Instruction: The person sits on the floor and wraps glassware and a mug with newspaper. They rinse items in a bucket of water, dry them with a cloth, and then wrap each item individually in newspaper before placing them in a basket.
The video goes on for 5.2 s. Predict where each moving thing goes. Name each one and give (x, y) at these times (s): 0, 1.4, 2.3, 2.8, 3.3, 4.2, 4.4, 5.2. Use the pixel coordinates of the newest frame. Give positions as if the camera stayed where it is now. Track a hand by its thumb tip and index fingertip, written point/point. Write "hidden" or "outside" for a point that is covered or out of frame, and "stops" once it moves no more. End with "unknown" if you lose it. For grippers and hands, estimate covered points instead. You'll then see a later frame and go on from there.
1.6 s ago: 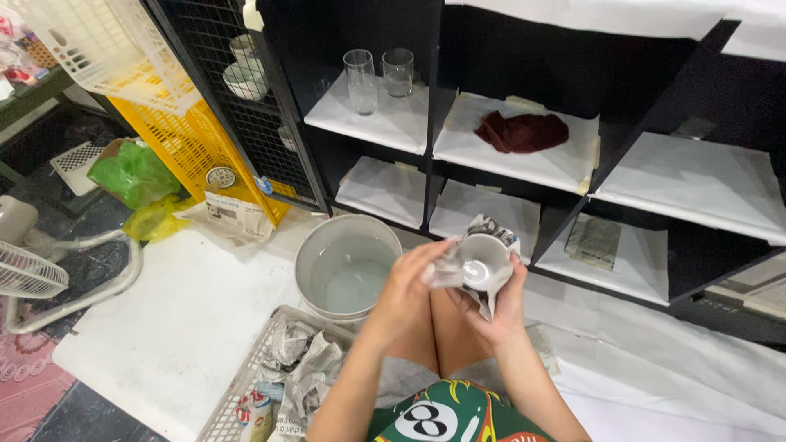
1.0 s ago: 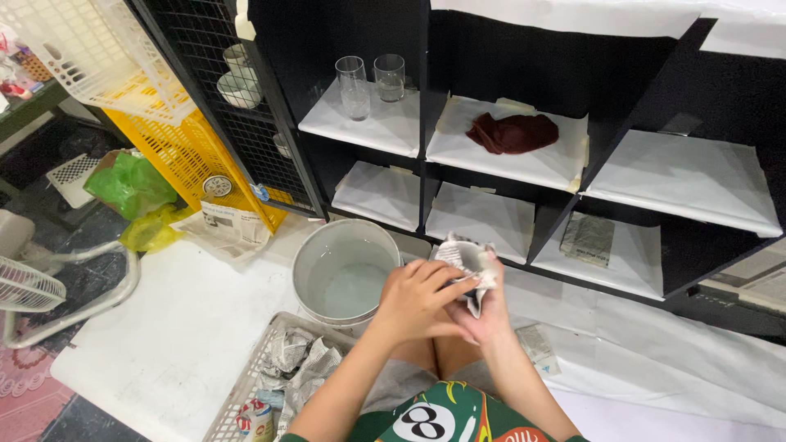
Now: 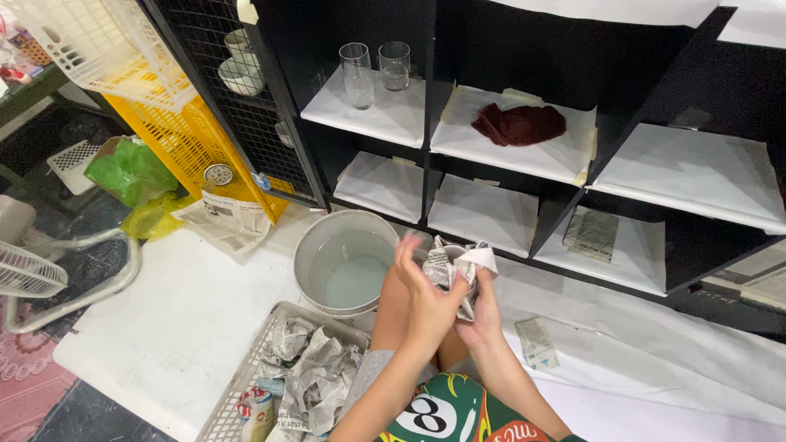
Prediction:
crumpled newspaper wrapping: (458, 273) (467, 284) (453, 288) (457, 284) (446, 284) (432, 278) (425, 271) (297, 337)
left hand: (455, 274)/(419, 241) (463, 289)/(464, 265) (431, 297)/(430, 281) (451, 302)/(444, 273) (448, 286)/(445, 270) (442, 281)/(433, 258) (436, 269)/(427, 255) (318, 330)/(321, 323)
right hand: (481, 264)/(459, 257) (469, 310)/(464, 291) (471, 315)/(467, 305) (454, 314)/(460, 300) (463, 307)/(460, 296) (450, 274)/(448, 264) (444, 257)/(448, 260) (321, 312)/(326, 319)

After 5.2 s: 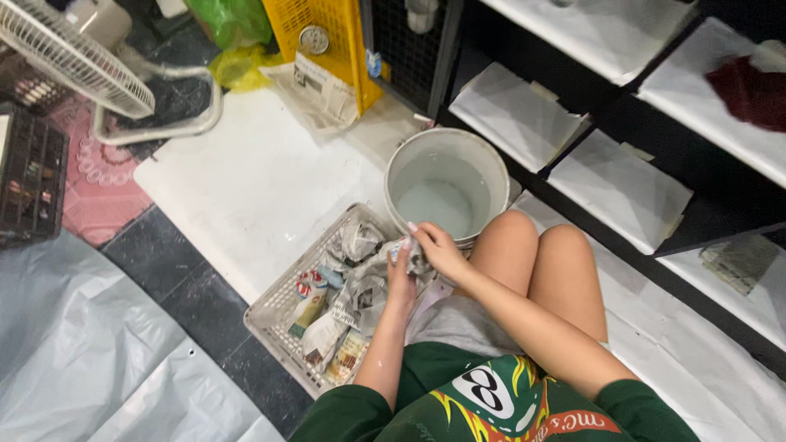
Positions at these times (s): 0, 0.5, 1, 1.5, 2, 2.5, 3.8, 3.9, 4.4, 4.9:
crumpled newspaper wrapping: (407, 257) (383, 274) (389, 289) (387, 281) (384, 289) stops
tall clear drinking glass: outside outside outside outside outside outside (599, 187) (594, 189) (507, 182) (450, 214)
left hand: (404, 247)/(403, 240) (375, 265)/(360, 281) (384, 274)/(353, 292) (383, 255)/(352, 261) (549, 119)/(543, 88) outside (622, 208)/(606, 142) (613, 205)/(600, 141) (505, 184)/(476, 165) (446, 189)/(448, 203)
right hand: (415, 232)/(415, 240) (464, 234)/(448, 239) (585, 229)/(561, 228) (722, 278)/(702, 267) (774, 196)/outside (648, 91)/(638, 78) (559, 221)/(597, 185) (558, 225)/(588, 184) (511, 203)/(523, 168) (468, 204)/(468, 195)

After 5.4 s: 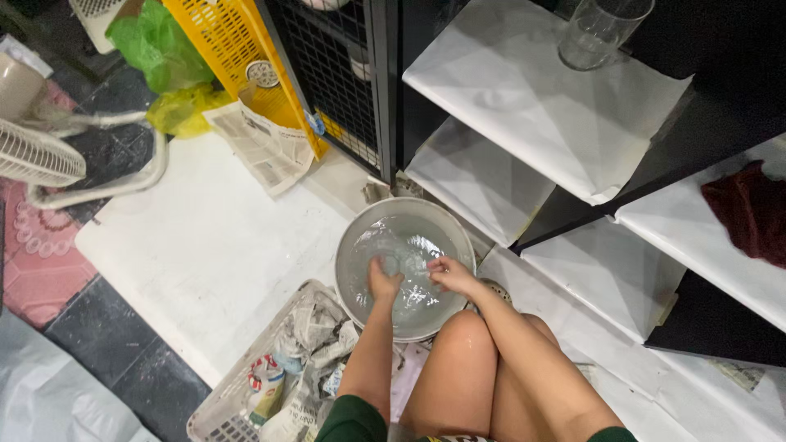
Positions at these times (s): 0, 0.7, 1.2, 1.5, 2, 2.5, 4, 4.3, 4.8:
tall clear drinking glass: (404, 264) (418, 257) (405, 266) (397, 264) (415, 256) (422, 273) (403, 272) (411, 270) (405, 265)
left hand: (405, 269)/(375, 249) (396, 242)/(424, 246) (402, 247)/(401, 258) (392, 244)/(371, 238) (410, 242)/(386, 243) (407, 241)/(426, 255) (400, 261)/(408, 266) (412, 250)/(391, 251) (403, 244)/(418, 251)
right hand: (428, 275)/(425, 265) (431, 261)/(436, 246) (433, 268)/(431, 270) (430, 275)/(431, 275) (431, 273)/(436, 254) (424, 268)/(434, 254) (412, 274)/(405, 265) (418, 292)/(425, 267) (409, 263)/(421, 237)

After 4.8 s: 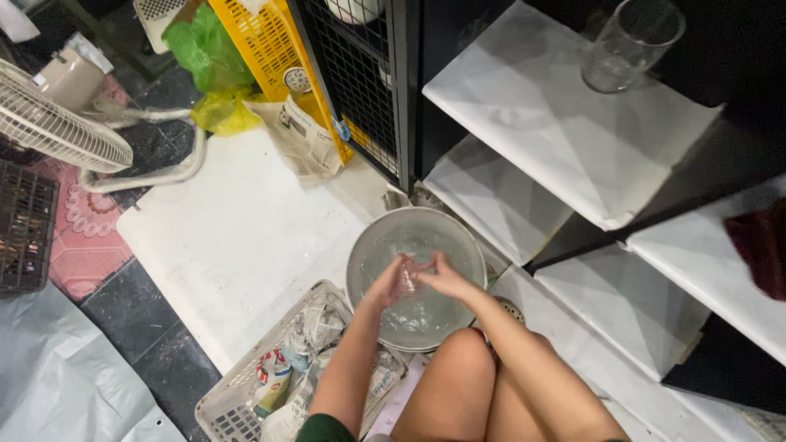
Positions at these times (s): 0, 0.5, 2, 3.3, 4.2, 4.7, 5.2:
tall clear drinking glass: (410, 275) (392, 279) (434, 289) (640, 411) (581, 384) (565, 381) (585, 388)
dark red cloth: (759, 248) (759, 248) outside (536, 377) (535, 349) (545, 335) (557, 324)
left hand: (410, 254)/(425, 262) (418, 277)/(398, 279) (461, 306)/(458, 259) (680, 417)/(677, 357) (628, 405)/(586, 324) (600, 397)/(571, 325) outside/(564, 358)
right hand: (415, 274)/(429, 249) (428, 297)/(433, 249) outside (654, 405)/(630, 341) (622, 368)/(571, 329) (604, 380)/(584, 329) (624, 395)/(589, 341)

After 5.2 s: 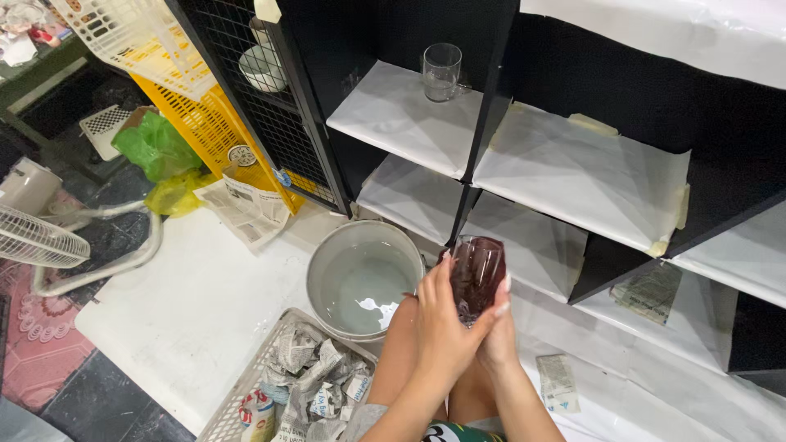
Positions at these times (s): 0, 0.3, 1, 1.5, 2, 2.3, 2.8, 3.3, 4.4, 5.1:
tall clear drinking glass: (475, 280) (462, 283) (435, 291) (450, 286) (461, 286) (471, 289) (461, 310) (439, 287) (395, 278) (416, 313)
dark red cloth: (483, 277) (494, 285) (464, 266) (480, 276) (498, 283) (499, 301) (476, 314) (517, 256) (580, 205) (580, 205)
left hand: (493, 300)/(448, 255) (484, 304)/(458, 264) (451, 312)/(433, 260) (444, 308)/(446, 253) (468, 311)/(458, 251) (448, 293)/(469, 261) (437, 322)/(473, 282) (436, 317)/(438, 261) (371, 269)/(393, 260) (360, 300)/(379, 280)
right hand: (504, 280)/(481, 258) (513, 274)/(499, 257) (474, 318)/(471, 282) (484, 318)/(474, 284) (520, 290)/(505, 266) (515, 314)/(481, 289) (504, 347)/(503, 331) (552, 250)/(540, 220) (457, 308)/(461, 283) (408, 320)/(407, 314)

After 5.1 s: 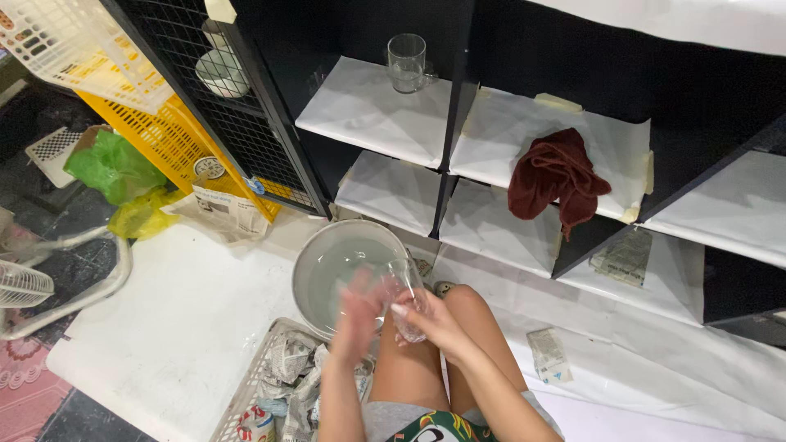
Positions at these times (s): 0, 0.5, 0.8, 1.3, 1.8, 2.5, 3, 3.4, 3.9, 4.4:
tall clear drinking glass: (408, 301) (466, 308) (479, 311) (461, 332) (474, 339) (474, 350) (469, 399) (469, 399) hidden hidden
newspaper sheet with blue mark: (623, 257) (623, 257) (623, 257) (623, 257) (627, 261) (595, 311) (536, 356) (476, 335) (479, 340) (456, 315)
left hand: (349, 295)/(365, 272) (361, 283)/(359, 272) (467, 328)/(457, 297) (451, 330)/(423, 300) (458, 331)/(435, 298) (453, 323)/(432, 292) (501, 368)/(486, 323) (420, 332)/(414, 314) (387, 324)/(381, 300) (357, 283)/(350, 267)
right hand: (400, 309)/(398, 303) (450, 321)/(447, 312) (454, 328)/(467, 304) (578, 285)/(595, 271) (593, 282)/(599, 261) (590, 321)/(595, 316) (522, 340)/(523, 331) (523, 338)/(512, 331) (556, 323)/(544, 307) (514, 342)/(512, 337)

